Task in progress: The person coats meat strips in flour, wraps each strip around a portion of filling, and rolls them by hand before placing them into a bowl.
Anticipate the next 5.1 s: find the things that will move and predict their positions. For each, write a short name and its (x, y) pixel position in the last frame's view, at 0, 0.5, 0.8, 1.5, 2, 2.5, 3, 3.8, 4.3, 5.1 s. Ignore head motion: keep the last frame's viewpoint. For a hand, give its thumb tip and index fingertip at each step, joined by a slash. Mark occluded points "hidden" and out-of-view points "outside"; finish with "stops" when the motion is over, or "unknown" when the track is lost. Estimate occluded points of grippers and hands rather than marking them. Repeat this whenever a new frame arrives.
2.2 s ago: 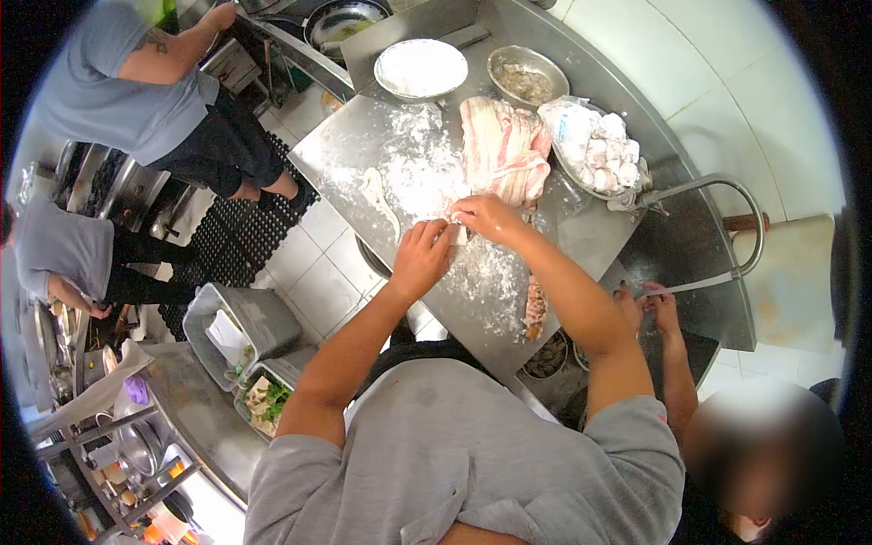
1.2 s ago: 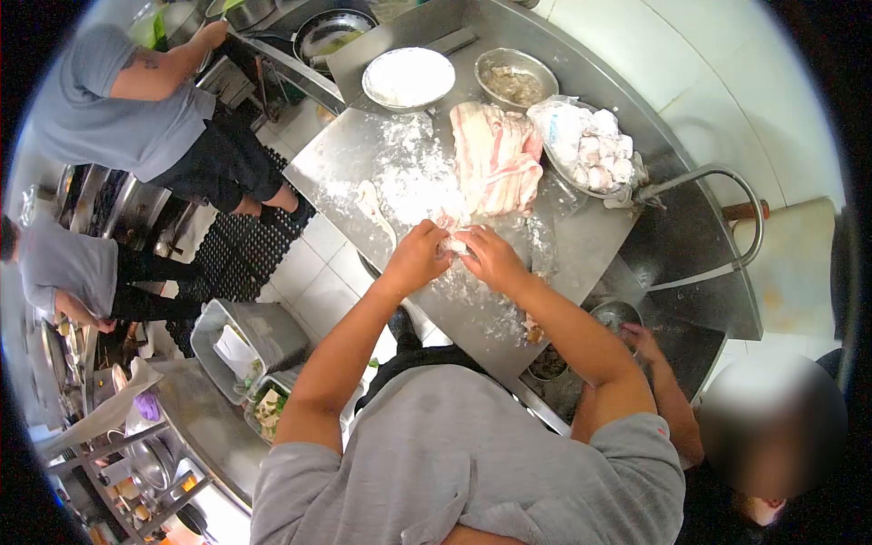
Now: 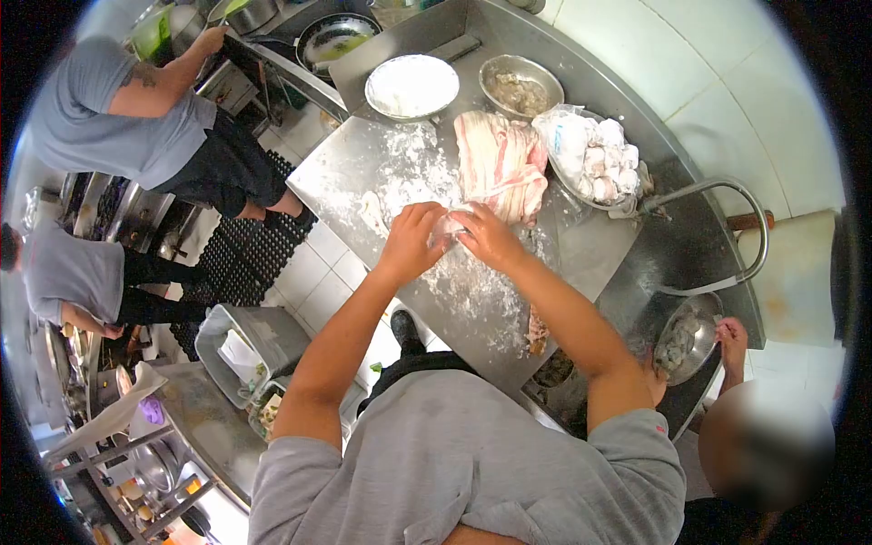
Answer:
floured meat roll: (451, 228) (448, 211) (432, 201) (407, 229) (407, 276) (387, 184) (388, 81) (410, 80) (429, 90) (433, 84)
left hand: (441, 240)/(445, 212) (438, 220)/(443, 197) (426, 201)/(419, 184) (378, 211)/(404, 211) (369, 223)/(402, 221) (401, 182)/(394, 169) (384, 86)/(368, 61) (359, 184)/(345, 160) (363, 185)/(349, 166) (368, 187)/(352, 173)
right hand: (460, 237)/(453, 214) (459, 229)/(448, 205) (450, 211)/(440, 187) (436, 238)/(429, 216) (399, 280)/(392, 244) (475, 231)/(463, 210) (480, 223)/(479, 210) (406, 83)/(404, 73) (418, 103)/(420, 85) (429, 93)/(429, 81)

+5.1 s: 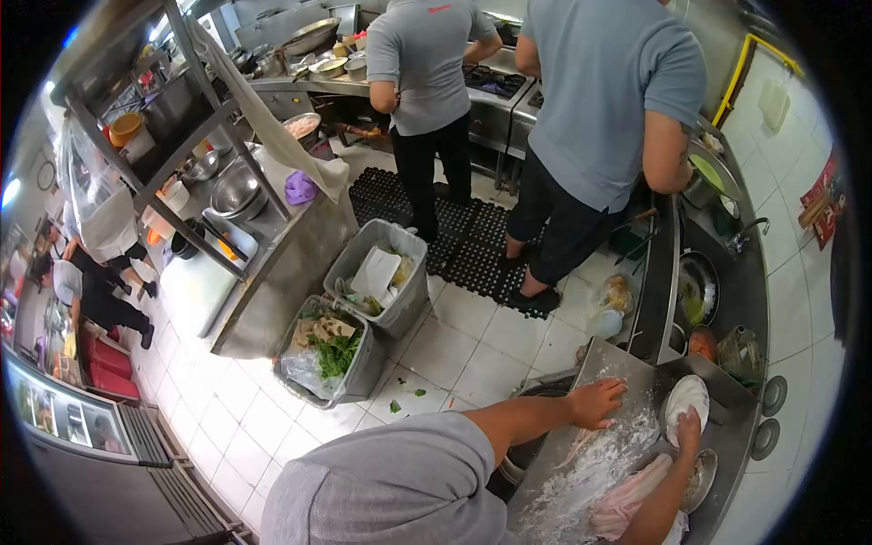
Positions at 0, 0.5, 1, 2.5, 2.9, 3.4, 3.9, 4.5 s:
floured meat roll: (685, 414) (688, 417) (685, 422) (706, 535) (701, 539) (705, 526) hidden hidden
right hand: (678, 417)/(686, 408) (677, 418)/(691, 406) (676, 424)/(681, 419) (697, 536)/(710, 533) (693, 541)/(707, 533) (699, 530)/(706, 524) (631, 527)/(640, 521) (649, 538)/(656, 530)

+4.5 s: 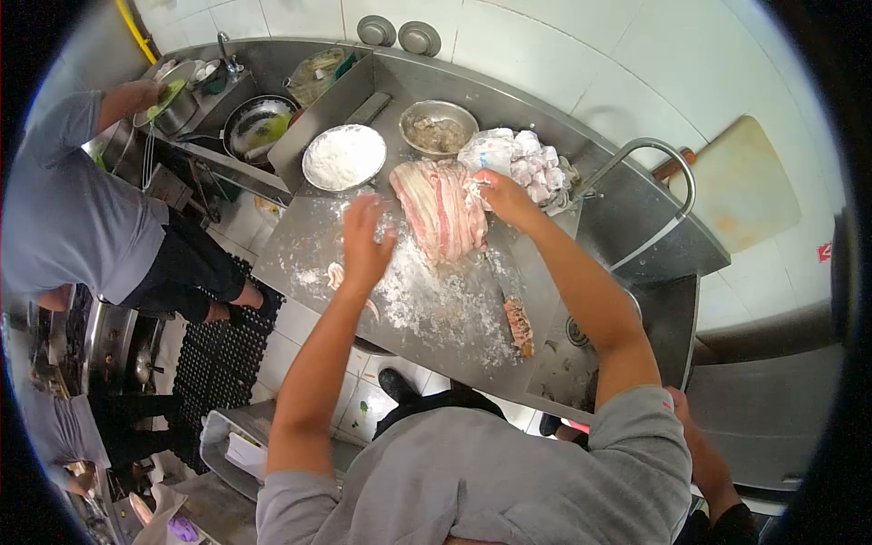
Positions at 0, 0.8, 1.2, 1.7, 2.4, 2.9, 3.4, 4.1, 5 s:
pork belly strip: hidden (453, 209) (423, 289) (412, 284) (400, 279) stops
left hand: (390, 228)/(387, 206) (432, 193)/(435, 181) (392, 302)/(389, 302) (423, 325)/(430, 327) (458, 344)/(469, 358) (393, 286)/(393, 283) (454, 237)/(458, 221) (430, 236)/(432, 214) (447, 210)/(441, 207)
right hand: (481, 189)/(473, 180) (461, 225)/(456, 212) (467, 258)/(461, 249) (408, 243)/(394, 241) (375, 239)/(362, 227) (493, 225)/(495, 213) (476, 209)/(481, 209) (486, 216)/(484, 213) (465, 220)/(465, 209)

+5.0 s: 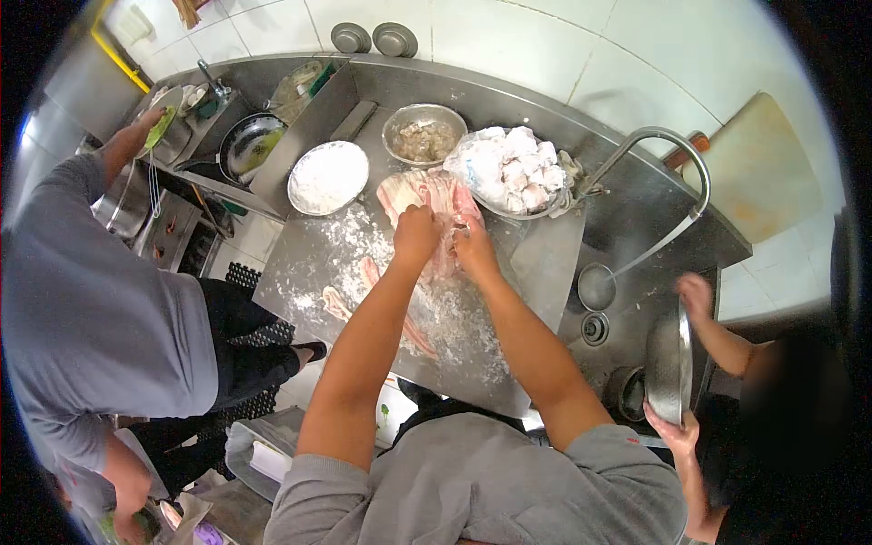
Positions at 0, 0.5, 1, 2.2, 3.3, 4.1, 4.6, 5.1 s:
pork belly strip: (444, 243) (450, 245) (455, 243) (423, 218) (393, 299) (401, 322) stops
left hand: (436, 224)/(430, 220) (439, 227)/(427, 218) (443, 221)/(425, 215) (425, 221)/(415, 227) (358, 274)/(354, 269) (373, 277)/(374, 275) stops
right hand: (458, 231)/(458, 219) (455, 237)/(457, 223) (454, 243)/(455, 226) (425, 205)/(414, 202) (432, 323)/(429, 322) (424, 358)/(425, 347) (427, 367)/(432, 367) (434, 375)/(433, 380)

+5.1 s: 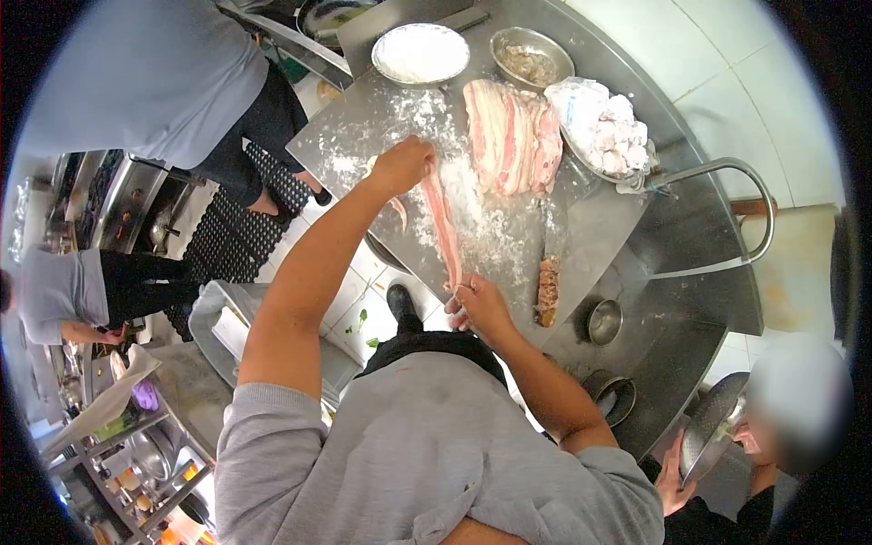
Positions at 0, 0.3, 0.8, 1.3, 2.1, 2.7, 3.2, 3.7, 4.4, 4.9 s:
piece of shrimp filling: hidden hidden hidden hidden hidden hidden hidden (523, 67) (449, 41) (423, 76)
left hand: (425, 166)/(428, 161) (423, 164)/(427, 147) (392, 183)/(397, 157) (399, 193)/(406, 162) (403, 197)/(406, 167) stops
right hand: (455, 288)/(451, 294) (460, 295)/(460, 301) (493, 166)/(491, 155) (436, 64)/(436, 64) (433, 167)/(427, 153) (450, 230)/(444, 217) (436, 223)/(427, 212) (529, 66)/(530, 64) (455, 32)/(453, 35) (425, 74)/(425, 72)

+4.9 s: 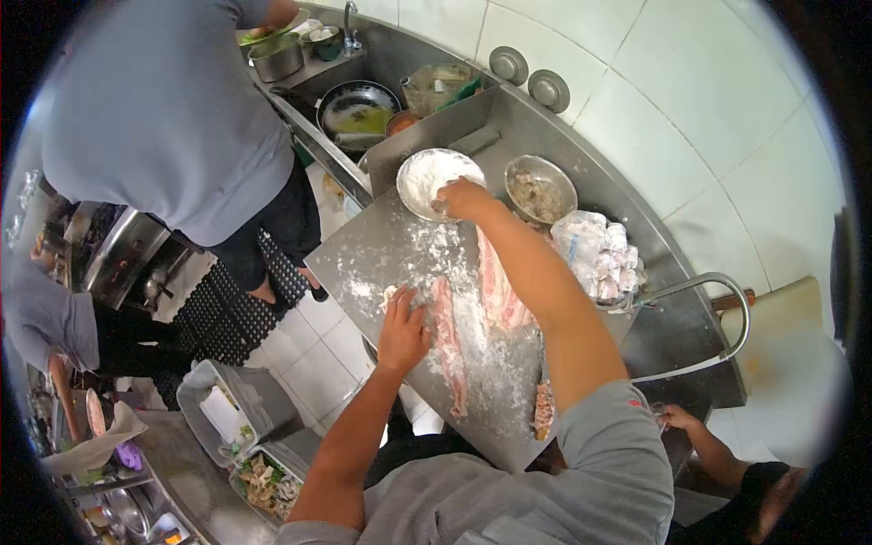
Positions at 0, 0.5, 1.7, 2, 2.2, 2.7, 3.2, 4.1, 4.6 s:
pork belly strip: (448, 346) (448, 346) (448, 346) (453, 354) (453, 352) (448, 331) (446, 320) stops
pork belly strip: (451, 346) (451, 346) (451, 346) (456, 356) (456, 355) (450, 334) (447, 321) stops
piece of shrimp filling: (440, 206) (462, 213) (460, 412) (461, 419) (462, 411) hidden hidden hidden hidden
left hand: (424, 327)/(424, 306) (423, 327)/(424, 306) (444, 368)/(455, 357) (444, 367)/(454, 357) (444, 366)/(455, 356) (438, 366)/(446, 354) (454, 369)/(464, 350) (451, 366)/(461, 350) (449, 363)/(460, 345)
right hand: (443, 205)/(442, 201) (464, 213)/(459, 204) (468, 418)/(464, 409) (466, 422)/(464, 408) (465, 418)/(464, 405) (460, 338)/(458, 325) (441, 304)/(440, 296) (456, 309)/(449, 297) (464, 310)/(460, 297)

